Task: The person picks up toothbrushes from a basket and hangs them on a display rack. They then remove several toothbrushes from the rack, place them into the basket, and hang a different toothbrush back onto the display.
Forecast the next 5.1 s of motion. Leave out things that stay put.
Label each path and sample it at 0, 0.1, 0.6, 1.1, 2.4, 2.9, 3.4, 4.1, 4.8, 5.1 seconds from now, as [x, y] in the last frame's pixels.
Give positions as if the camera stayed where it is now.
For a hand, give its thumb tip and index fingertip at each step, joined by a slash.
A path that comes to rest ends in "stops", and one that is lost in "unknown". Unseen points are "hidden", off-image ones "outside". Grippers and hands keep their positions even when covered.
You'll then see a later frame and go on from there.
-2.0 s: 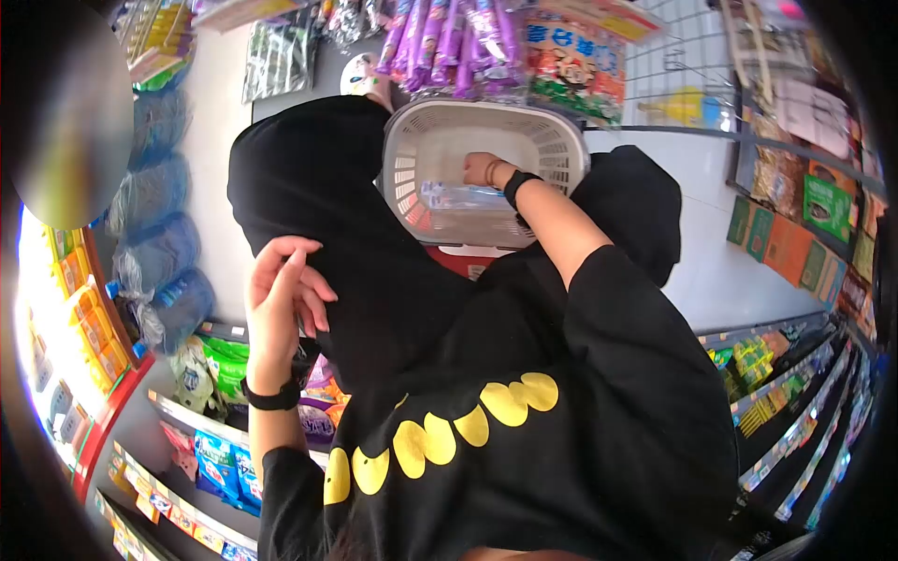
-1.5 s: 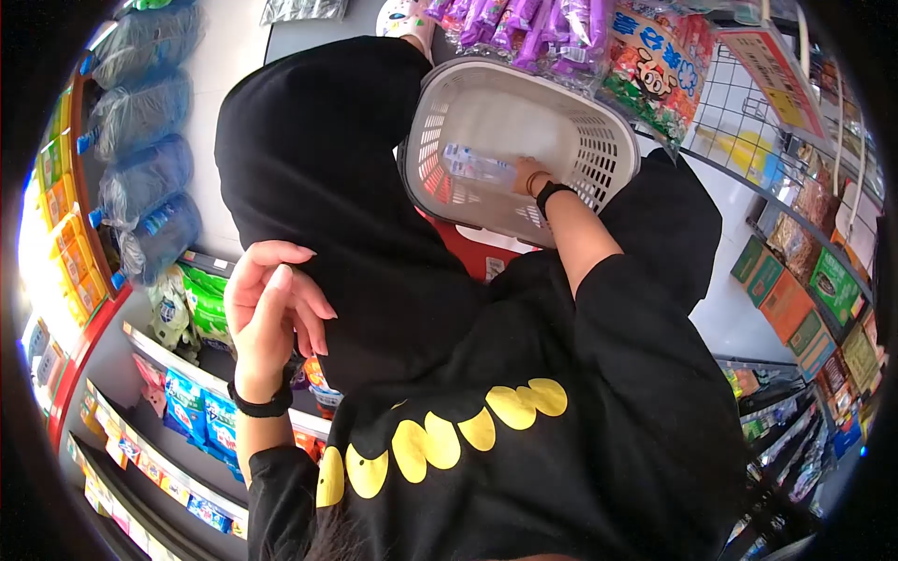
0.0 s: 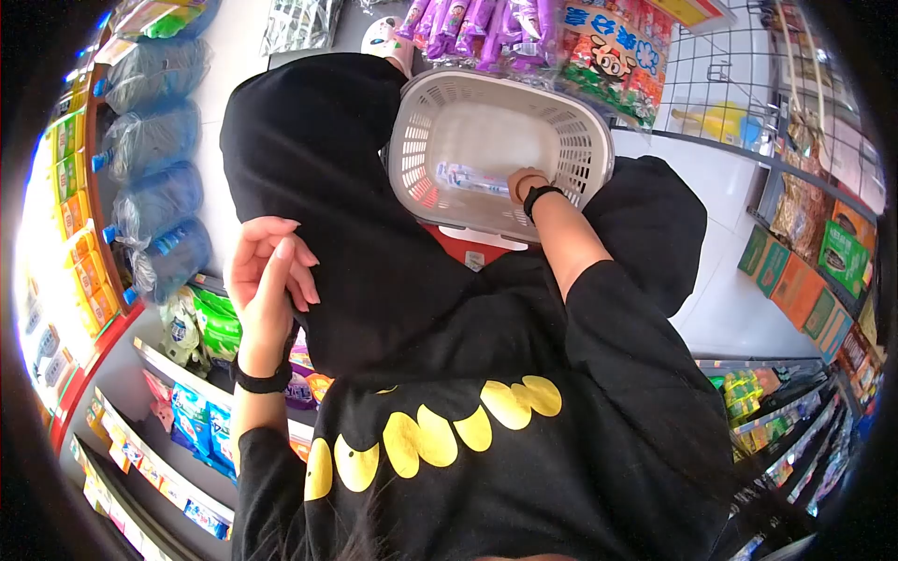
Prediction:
blue toothbrush in clear pack: [477, 178] [475, 178] [463, 176] [467, 176] [758, 386] hidden hidden hidden hidden hidden
pink toothbrush in clear pack: [476, 182] [474, 182] [463, 181] [467, 180] [673, 253] hidden hidden hidden hidden hidden
left hand: [281, 240]/[289, 221] [280, 239]/[287, 218] [265, 250]/[271, 226] [267, 249]/[274, 227] [533, 337]/[559, 235] [852, 415]/[857, 351] unknown
right hand: [522, 191]/[522, 189] [518, 186]/[518, 183] [504, 187]/[500, 174] [503, 183]/[501, 178] [645, 364]/[672, 276] [755, 453]/[814, 369] [777, 406]/[797, 366] [767, 410]/[790, 366] [754, 409]/[781, 359] [747, 408]/[774, 358]

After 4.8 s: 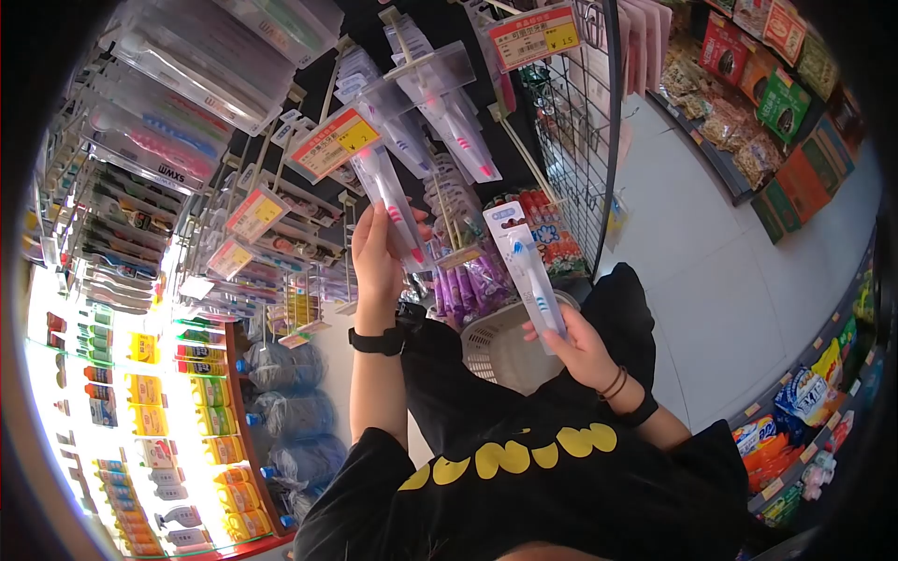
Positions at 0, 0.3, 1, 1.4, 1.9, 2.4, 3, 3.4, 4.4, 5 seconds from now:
blue toothbrush in clear pack: [528, 275] [526, 280] [501, 275] [398, 207] [409, 190] [411, 180] [405, 159] stops
pink toothbrush in clear pack: [389, 199] [399, 180] [397, 157] hidden hidden hidden hidden hidden hidden hidden
left hand: [377, 205]/[402, 200] [379, 168]/[403, 167] [482, 286]/[500, 281] [372, 194]/[391, 196] [371, 163]/[391, 161] [381, 169]/[379, 160] [455, 400]/[485, 387] outside outside outside
right hand: [547, 334]/[537, 312] [546, 336]/[535, 315] [508, 342]/[499, 320] [519, 337]/[503, 326] outside [582, 534]/[557, 524] [589, 307]/[581, 305] [571, 312]/[570, 312] [569, 312]/[568, 313] [564, 307]/[562, 307]

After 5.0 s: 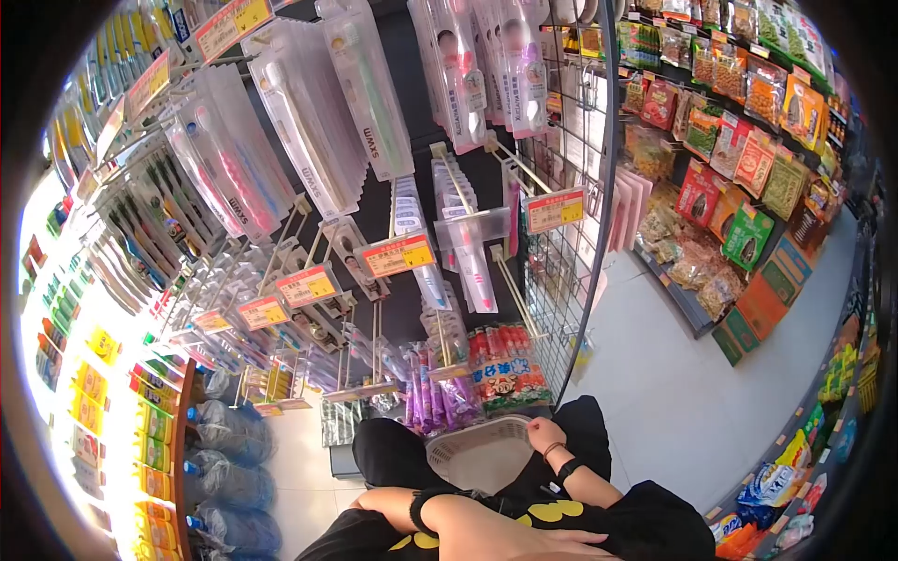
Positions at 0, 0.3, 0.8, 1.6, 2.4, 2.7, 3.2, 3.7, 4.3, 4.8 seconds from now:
left hand: outside [474, 558]/[543, 505] [382, 496]/[388, 438] [384, 508]/[387, 477] [381, 486]/[388, 467] [392, 481]/[399, 463] [402, 486]/[410, 467] [357, 207]/[337, 147] [402, 110]/[344, 95] [412, 99]/[347, 88]
right hand: [530, 426]/[528, 426] [538, 420]/[533, 417] outside [351, 108]/[399, 48] [363, 111]/[362, 93] [332, 99]/[359, 65] [320, 70]/[343, 40] [316, 75]/[367, 18] [324, 19]/[346, 5] [316, 13]/[318, 6]

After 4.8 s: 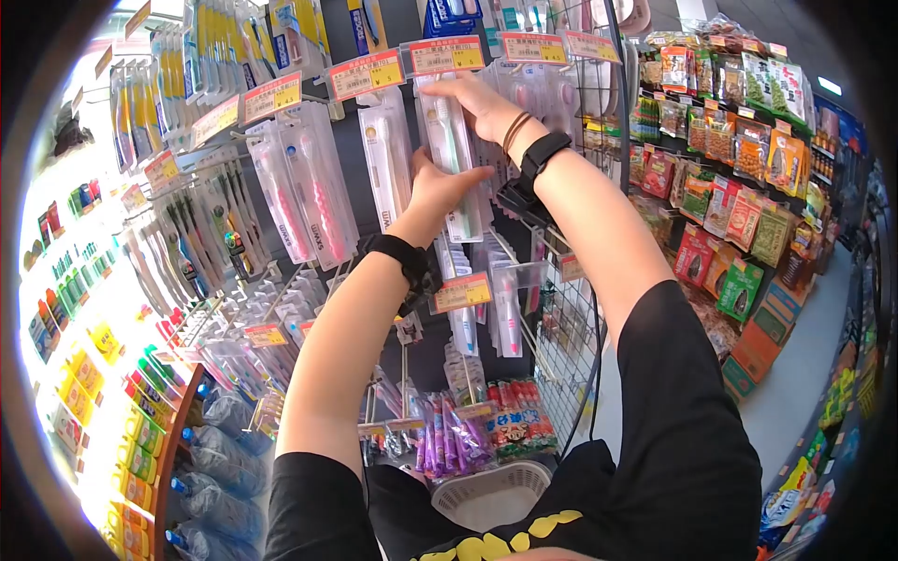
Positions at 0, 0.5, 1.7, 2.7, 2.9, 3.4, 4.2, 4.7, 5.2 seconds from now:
bunch of packaged green and pink toothbrushes: [453, 157] [465, 163] [451, 166] [498, 445] [497, 463] [495, 504] [501, 508] [504, 517] [498, 507]
left hand: [487, 171]/[428, 152] [480, 173]/[426, 154] [470, 177]/[418, 150] [386, 481]/[386, 467] [384, 497]/[386, 486] [389, 523]/[391, 517] [421, 521]/[424, 515] [433, 516]/[437, 510] [449, 484]/[453, 478]
right hand: [423, 87]/[419, 79] [425, 70]/[416, 66] [417, 64]/[417, 85] [544, 405]/[540, 402] [534, 429]/[537, 429] [526, 481]/[528, 492] [523, 485]/[524, 492] [521, 494]/[522, 503] [523, 479]/[518, 479]

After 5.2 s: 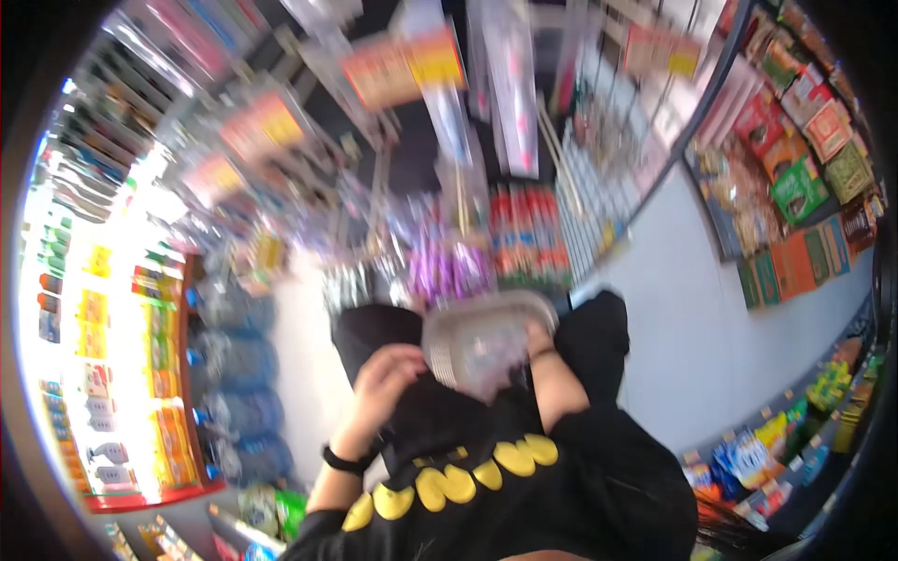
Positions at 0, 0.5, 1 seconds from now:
left hand: [411, 367]/[419, 354] [323, 191]/[368, 27] unknown
right hand: [526, 318]/[520, 315] [565, 283]/[543, 266] unknown

